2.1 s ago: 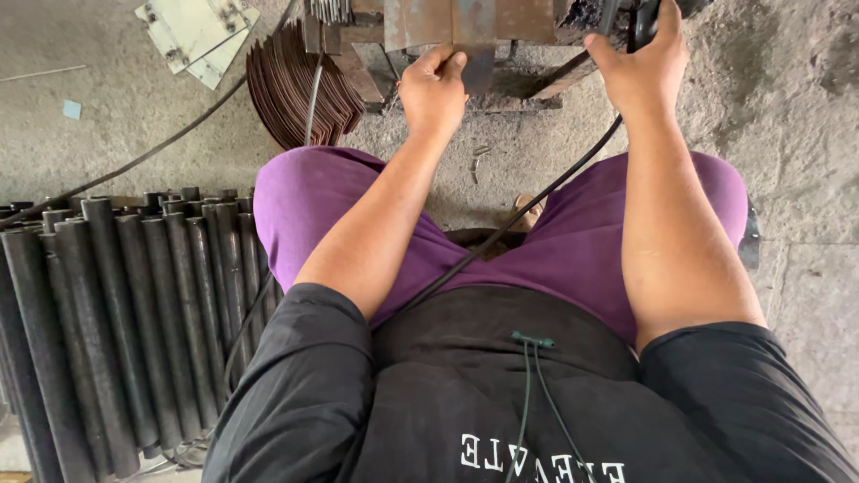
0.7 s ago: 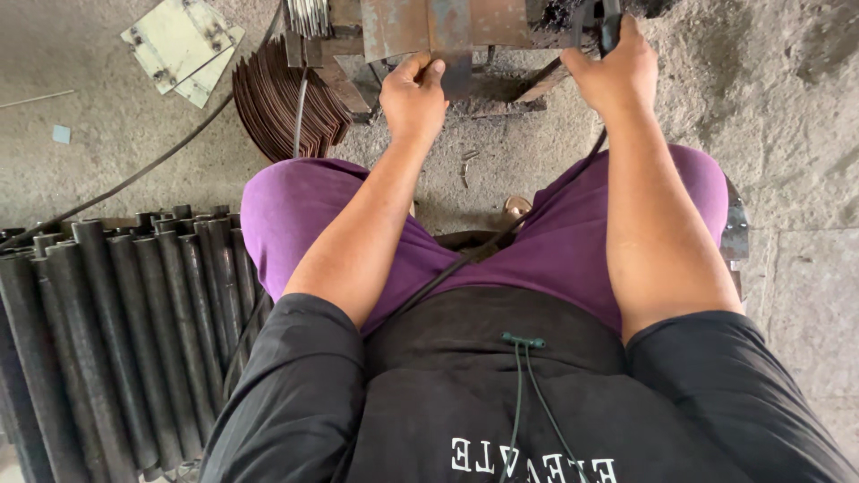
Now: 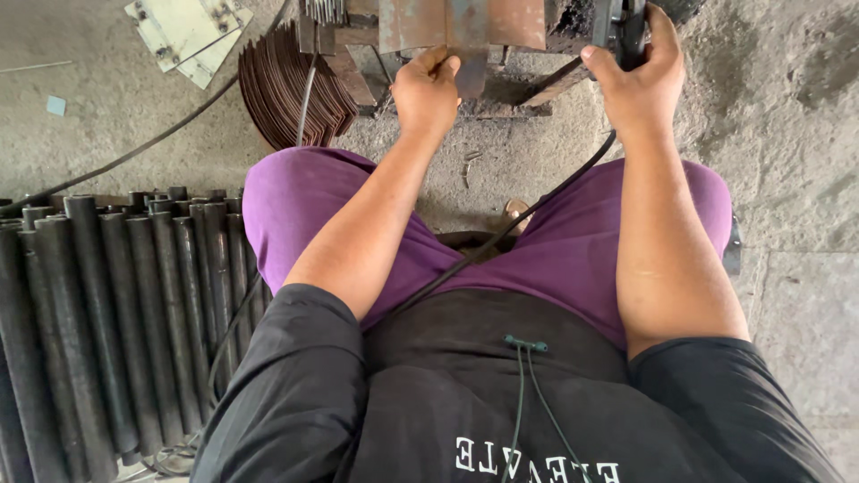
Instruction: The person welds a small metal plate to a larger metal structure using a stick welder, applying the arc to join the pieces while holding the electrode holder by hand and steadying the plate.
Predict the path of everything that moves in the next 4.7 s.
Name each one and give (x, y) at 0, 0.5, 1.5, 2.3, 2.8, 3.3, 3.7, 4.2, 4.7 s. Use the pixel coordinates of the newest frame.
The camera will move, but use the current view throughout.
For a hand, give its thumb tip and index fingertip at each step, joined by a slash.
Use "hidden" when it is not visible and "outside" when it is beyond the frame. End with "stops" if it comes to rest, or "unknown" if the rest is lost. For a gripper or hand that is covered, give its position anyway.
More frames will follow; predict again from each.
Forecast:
black electrode holder with cable: (625, 30) (614, 36) (587, 39) (561, 45) (537, 39) (534, 40) stops
right hand: (595, 56)/(636, 8) (580, 62)/(624, 8) (552, 75)/(612, 8) (525, 86)/(579, 18) (505, 81)/(556, 16) (501, 77)/(552, 15) (505, 78)/(548, 17) (505, 73)/(538, 13) (504, 75)/(536, 16)

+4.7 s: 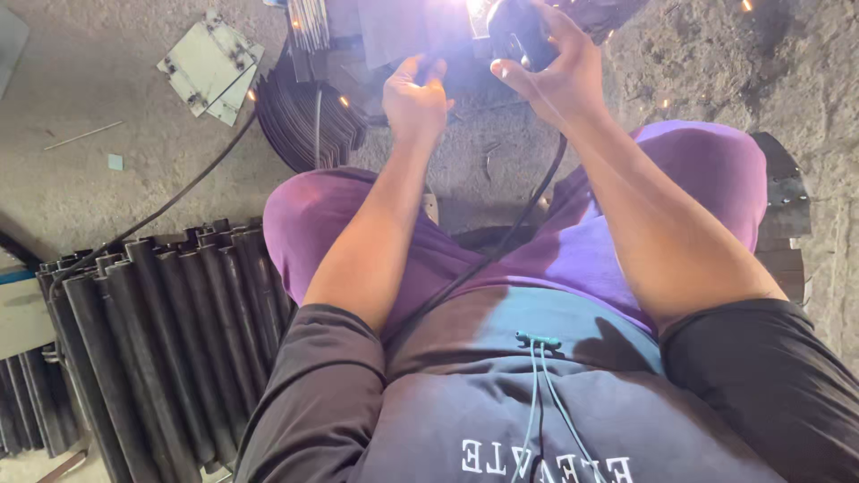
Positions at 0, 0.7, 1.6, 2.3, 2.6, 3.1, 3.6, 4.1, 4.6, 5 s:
black electrode holder with cable: (521, 32) (521, 36) hidden (553, 58) (445, 112) (440, 101) (438, 104) (446, 106) stops
left hand: (441, 65)/(431, 54) (439, 61)/(433, 53) (437, 61)/(434, 55) (454, 81)/(456, 94) (466, 104)/(463, 91) (471, 115)/(464, 111) stops
right hand: (499, 68)/(522, 3) (498, 68)/outside (504, 58)/(525, 18) (563, 51)/(574, 0) (466, 161)/(447, 135) (454, 147)/(436, 115) (457, 142)/(440, 113) (461, 145)/(445, 116) stops

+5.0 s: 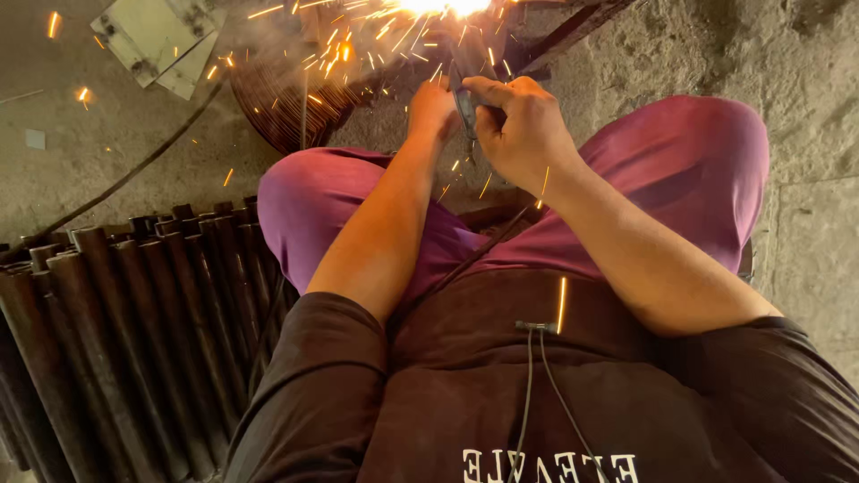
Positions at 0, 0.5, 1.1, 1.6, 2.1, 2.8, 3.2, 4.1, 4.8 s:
black electrode holder with cable: (471, 74) (473, 71) (479, 61) (764, 27) outside outside (662, 9) (615, 68) (622, 68)
long grey welding rod: hidden hidden hidden hidden hidden (248, 69) (252, 71) (466, 105) (486, 121)
left hand: (470, 90)/(457, 89) (473, 86)/(458, 89) (476, 81)/(455, 98) outside/(283, 1) outside/(299, 5) (191, 149)/(184, 169) (291, 94)/(291, 93) (473, 105)/(462, 103) (502, 121)/(493, 125)
right hand: (484, 112)/(469, 84) (487, 106)/(474, 77) (500, 97)/(484, 70) (826, 25)/(753, 5) outside outside (642, 22)/outside (589, 86)/(618, 45) (597, 88)/(618, 43)

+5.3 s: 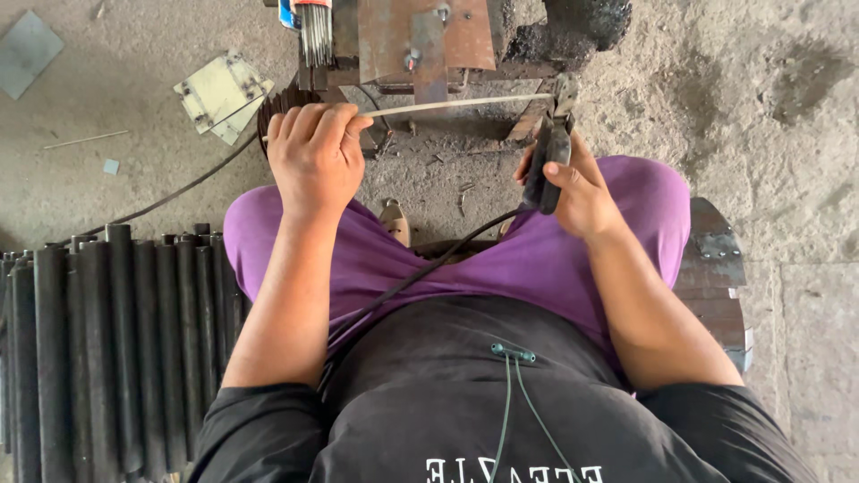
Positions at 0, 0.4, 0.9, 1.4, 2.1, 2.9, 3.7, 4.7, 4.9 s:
black electrode holder with cable: (552, 145) (544, 149) (548, 122) (552, 125) (525, 165) (528, 200) (642, 183) (647, 164) (650, 165)
long grey welding rod: (413, 107) (414, 88) (412, 115) (420, 121) (430, 96) (466, 112) (578, 93) hidden hidden
left hand: (365, 111)/(349, 117) (355, 88)/(337, 100) (366, 121)/(346, 127) (367, 127)/(352, 137) (354, 87)/(341, 95) (446, 171)/(430, 127) (449, 172)/(425, 119) (440, 166)/(421, 121) (441, 164)/(421, 117)
right hand: (551, 166)/(542, 134) (541, 172)/(530, 141) (519, 147)/(533, 137) (524, 153)/(536, 147) (501, 195)/(517, 156) (521, 225)/(539, 171) (586, 205)/(630, 183) (601, 191)/(635, 164) (604, 194)/(636, 172)

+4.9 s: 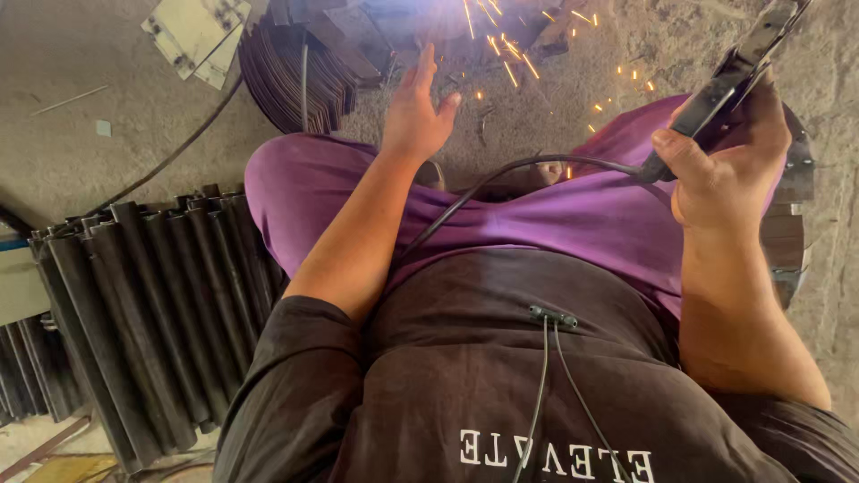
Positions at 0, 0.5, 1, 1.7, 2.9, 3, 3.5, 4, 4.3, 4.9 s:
black electrode holder with cable: (725, 91) (721, 94) (721, 96) (720, 97) (731, 88) (730, 88) (730, 89) (723, 89) (733, 82) (696, 83)
right hand: (660, 133)/(705, 100) (663, 135)/(705, 97) (669, 132)/(698, 115) (672, 129)/(712, 92) (678, 118)/(724, 66) (679, 116)/(725, 67) (683, 117)/(726, 71) (677, 116)/(722, 61) (677, 116)/(716, 81) (644, 114)/(700, 66)

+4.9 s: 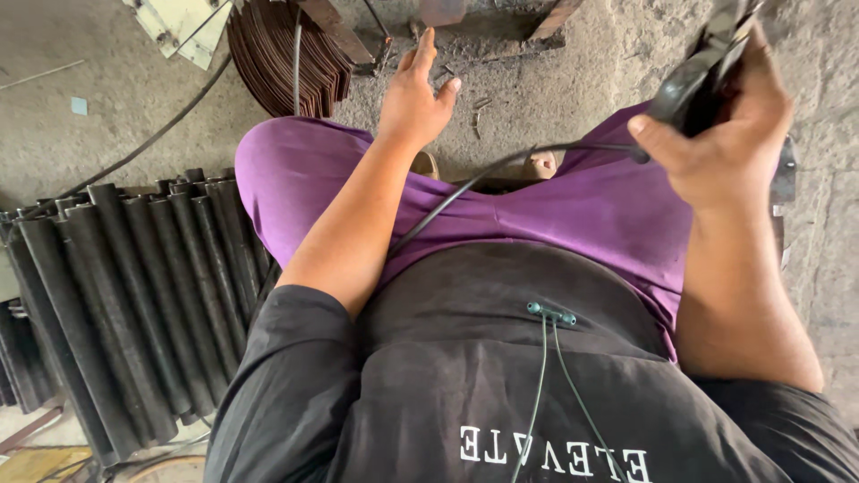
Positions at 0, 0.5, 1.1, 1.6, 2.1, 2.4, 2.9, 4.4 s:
black electrode holder with cable: (701, 78) (670, 69) (674, 41) (658, 104) (728, 79) (722, 81) (729, 82) (382, 96)
long grey welding rod: hidden hidden hidden (585, 8) outside outside hidden outside
left hand: (453, 83)/(425, 25) (446, 80)/(422, 12) (462, 87)/(434, 15) (463, 82)/(435, 16) (456, 82)/(430, 21) (456, 87)/(442, 48) (465, 107)/(457, 75) (498, 128)/(513, 108)
right hand: (648, 108)/(704, 62) (612, 113)/outside (608, 96)/outside (600, 146)/(679, 61) (659, 138)/(714, 83) (664, 125)/(727, 57) (674, 124)/(732, 57) (401, 133)/(377, 74)

